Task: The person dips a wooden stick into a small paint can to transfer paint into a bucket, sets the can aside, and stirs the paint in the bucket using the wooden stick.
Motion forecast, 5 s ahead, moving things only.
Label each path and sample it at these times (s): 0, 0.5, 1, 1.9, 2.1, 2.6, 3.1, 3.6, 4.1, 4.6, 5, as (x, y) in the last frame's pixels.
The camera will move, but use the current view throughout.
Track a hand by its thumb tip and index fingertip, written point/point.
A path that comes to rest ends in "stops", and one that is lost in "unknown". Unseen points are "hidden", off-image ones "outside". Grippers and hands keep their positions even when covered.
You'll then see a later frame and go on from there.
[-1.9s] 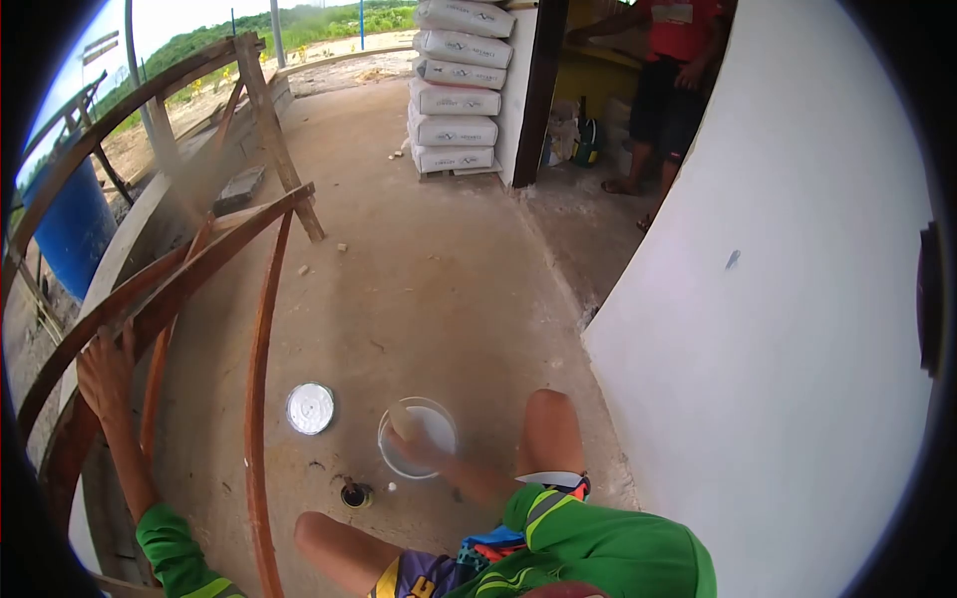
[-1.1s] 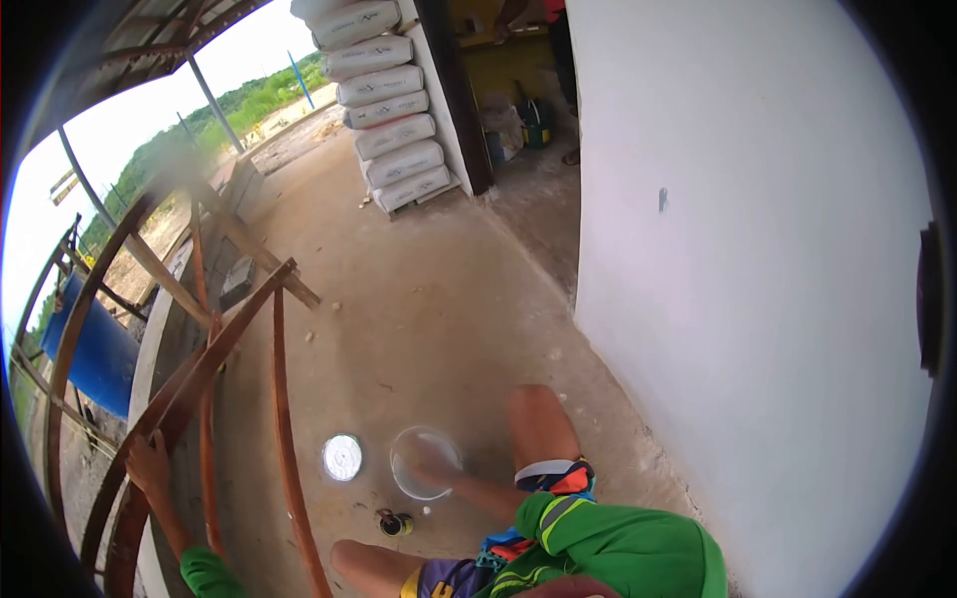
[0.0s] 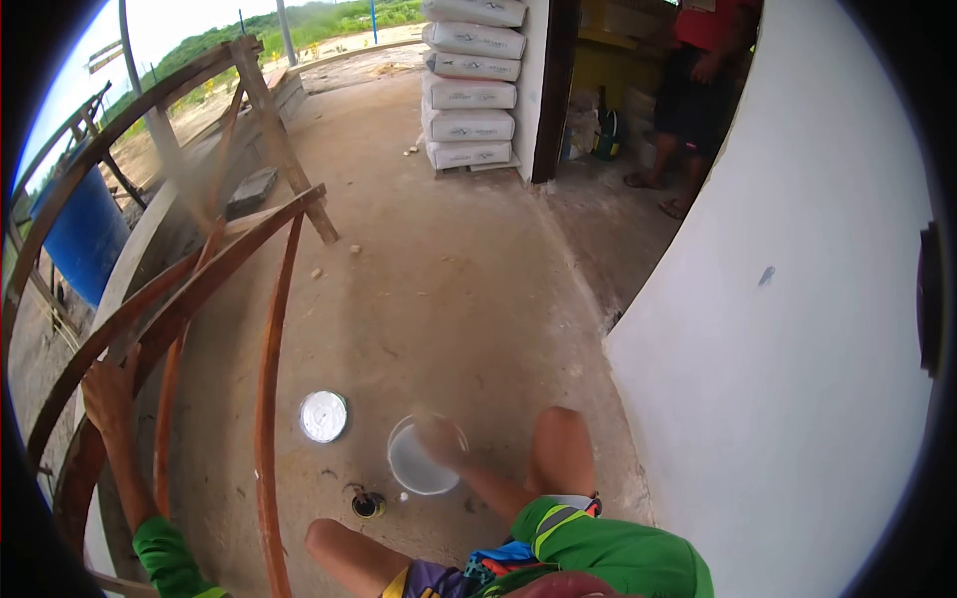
wooden stirring stick: (428, 429) (438, 422) (430, 427) (450, 456) (426, 439) (416, 442) (422, 434) (427, 452) (433, 463) (438, 446) (430, 468)
left hand: (132, 346)/(108, 367) (135, 347)/(109, 372) (135, 348)/(113, 367) (133, 344)/(107, 377) (133, 344)/(108, 375) (128, 345)/(105, 377) (132, 350)/(110, 359) (141, 345)/(102, 369) (132, 349)/(110, 352) (344, 444)/(329, 403) (430, 440)/(438, 466)
right hand: (413, 430)/(416, 426) (416, 432)/(420, 434) (413, 434)/(418, 439) (432, 466)/(429, 459) (407, 446)/(406, 439) (399, 445)/(395, 436) (400, 437)/(406, 441) (402, 455)/(409, 460) (412, 472)/(415, 468) (419, 450)/(413, 439) (422, 476)/(419, 466)

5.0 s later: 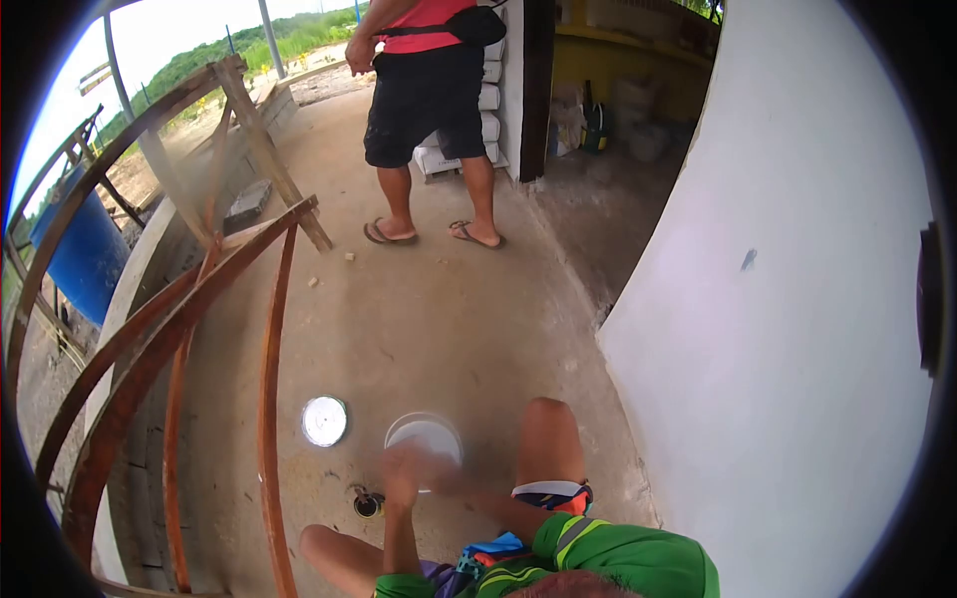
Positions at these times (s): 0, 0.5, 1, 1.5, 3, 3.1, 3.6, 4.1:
wooden stirring stick: (419, 463) (416, 464) (404, 470) (411, 473) (407, 437) (391, 451) (415, 454) (413, 455)
left hand: (414, 435)/(424, 461) (407, 432)/(412, 462) (391, 448)/(394, 476) (414, 449)/(414, 477) (396, 413)/(392, 439) (386, 419)/(383, 446) (406, 422)/(405, 451) (400, 428)/(406, 454)
right hand: (414, 473)/(411, 463) (411, 472)/(409, 463) (396, 473)/(395, 461) (400, 469)/(400, 463) (390, 449)/(392, 446) (383, 460)/(386, 456) (397, 459)/(400, 454) (397, 459)/(392, 446)

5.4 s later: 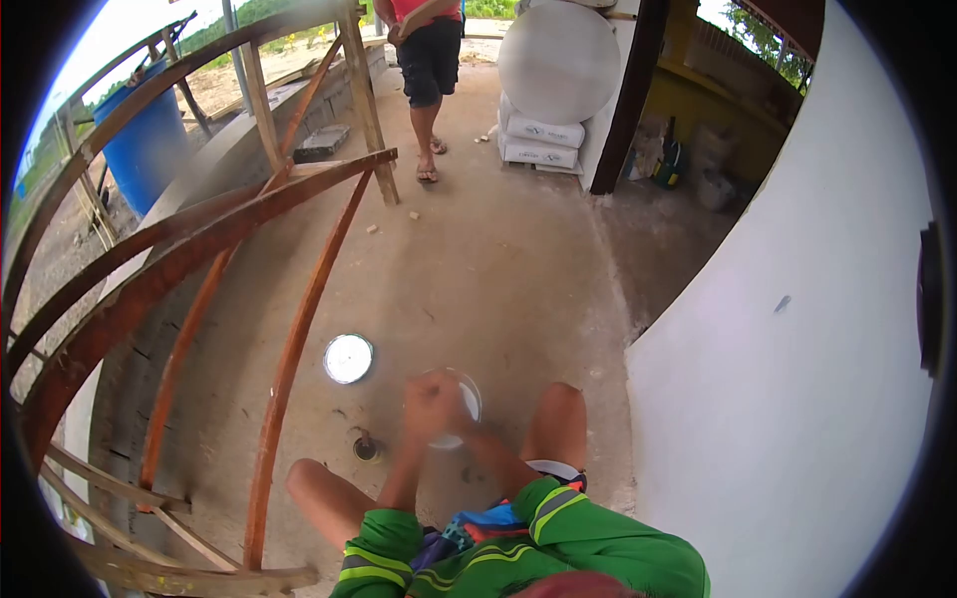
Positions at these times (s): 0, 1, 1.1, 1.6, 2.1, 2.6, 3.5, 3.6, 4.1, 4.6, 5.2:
wooden stirring stick: (444, 408) (440, 415) (429, 410) (445, 412) (442, 407) (440, 409) (453, 404) (430, 402) (424, 404) (431, 405) (434, 393)
left hand: (452, 371)/(444, 399) (441, 375)/(434, 401) (428, 368)/(422, 396) (443, 372)/(437, 398) (445, 371)/(434, 396) (440, 373)/(436, 401) (450, 357)/(444, 386) (425, 366)/(418, 393) (419, 361)/(414, 391) (435, 364)/(427, 390) (440, 341)/(432, 368)
right hand: (423, 406)/(427, 402) (416, 415)/(419, 410) (421, 419)/(423, 412) (431, 420)/(433, 411) (428, 410)/(430, 400) (421, 407)/(422, 398) (431, 406)/(434, 399) (408, 409)/(412, 402) (405, 404)/(408, 396) (414, 400)/(414, 393) (415, 406)/(415, 403)

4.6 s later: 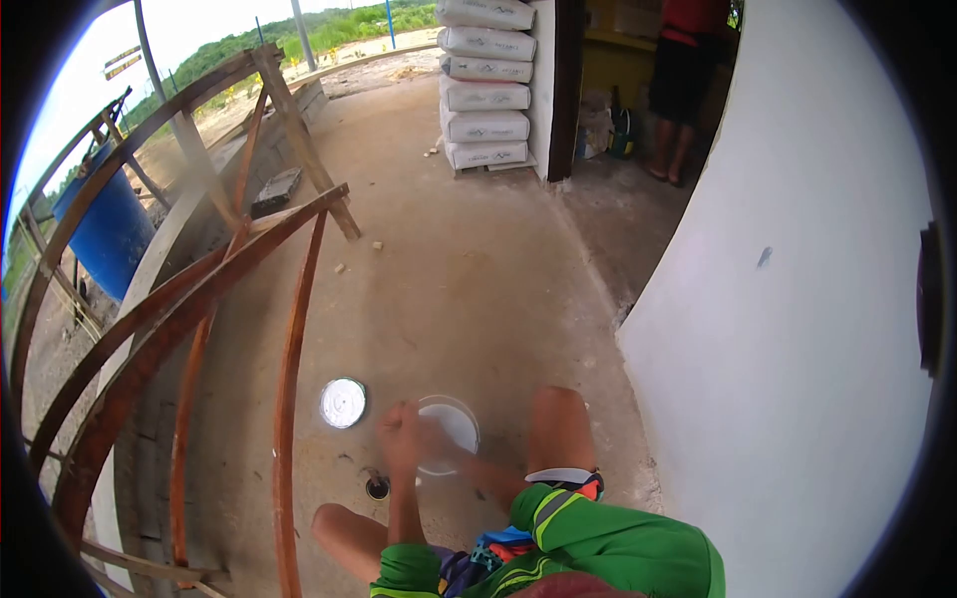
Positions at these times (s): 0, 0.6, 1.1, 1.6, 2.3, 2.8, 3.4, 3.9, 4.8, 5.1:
wooden stirring stick: (422, 440) (420, 428) (458, 418) (449, 399) (445, 418) (410, 399) (407, 449) (436, 400) (417, 390) (433, 384)
left hand: (411, 402)/(409, 430) (410, 379)/(408, 408) (264, 346)/(262, 347) (161, 328)/(132, 351) (155, 326)/(131, 351) (159, 336)/(135, 348) (142, 356)/(123, 352) (138, 337)/(122, 325) (122, 339)/(134, 308) (141, 340)/(132, 327)
right hand: (408, 435)/(405, 428) (407, 442)/(407, 439) (438, 430)/(440, 431) (431, 414)/(434, 416) (424, 428)/(429, 430) (409, 412)/(404, 398) (398, 456)/(395, 450) (417, 418)/(423, 423) (405, 411)/(406, 414) (413, 414)/(416, 411)

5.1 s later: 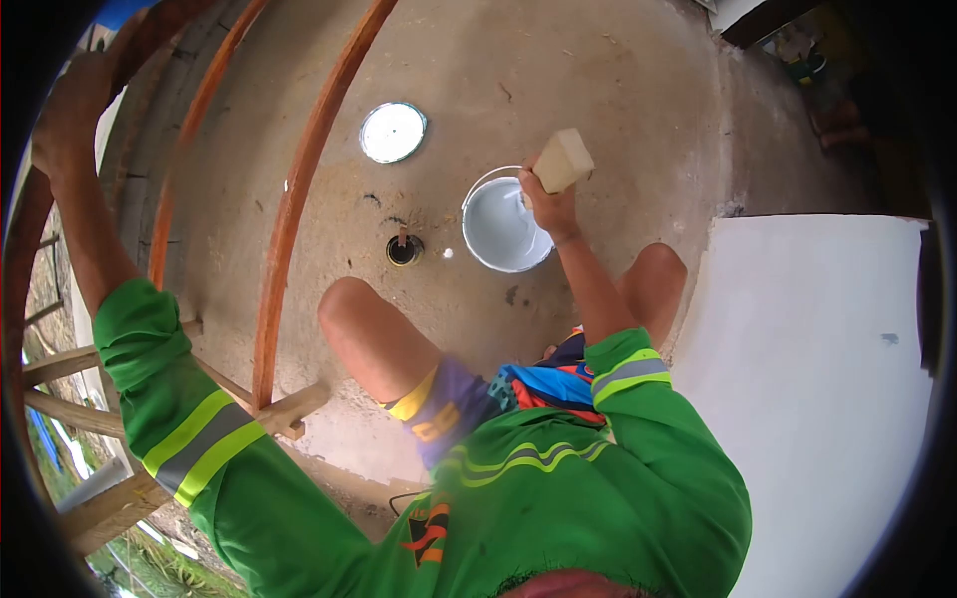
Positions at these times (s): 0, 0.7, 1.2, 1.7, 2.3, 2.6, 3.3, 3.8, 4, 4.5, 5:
wooden stirring stick: (558, 166) (525, 175) (510, 224) (548, 232) (545, 179) (549, 222) (532, 174) (562, 210) (574, 226) (586, 248) (597, 235)
small open can of black paint: (404, 250) (404, 250) (404, 250) (404, 250) (404, 250) (404, 250) (404, 250) (404, 250) (404, 250) (401, 250) (336, 263)
right hand: (512, 190)/(517, 189) (493, 188)/(494, 186) (474, 218)/(480, 225) (505, 231)/(506, 233) (513, 186)/(516, 187) (511, 222)/(513, 223) (501, 187)/(504, 191) unknown

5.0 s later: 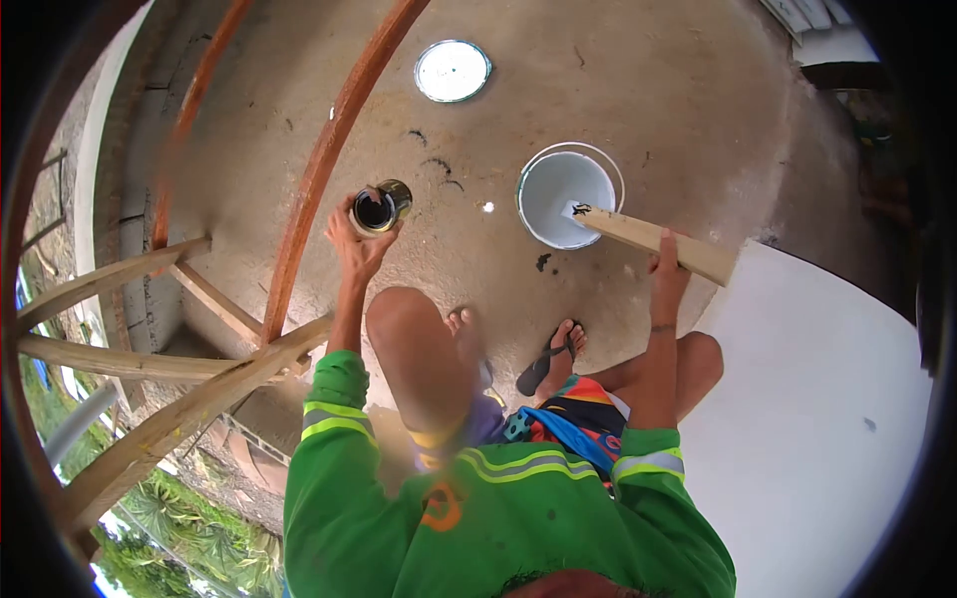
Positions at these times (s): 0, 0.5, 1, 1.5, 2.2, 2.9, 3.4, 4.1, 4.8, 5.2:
small open can of black paint: (380, 208) (220, 481) hidden outside (105, 496) (93, 409) (92, 401) (93, 391) (84, 370) (78, 357)
left hand: (399, 227)/(355, 196) (285, 503)/(178, 452) unknown
right hand: (664, 231)/(661, 230) (721, 471)/(730, 437) (752, 518)/(749, 505) unknown

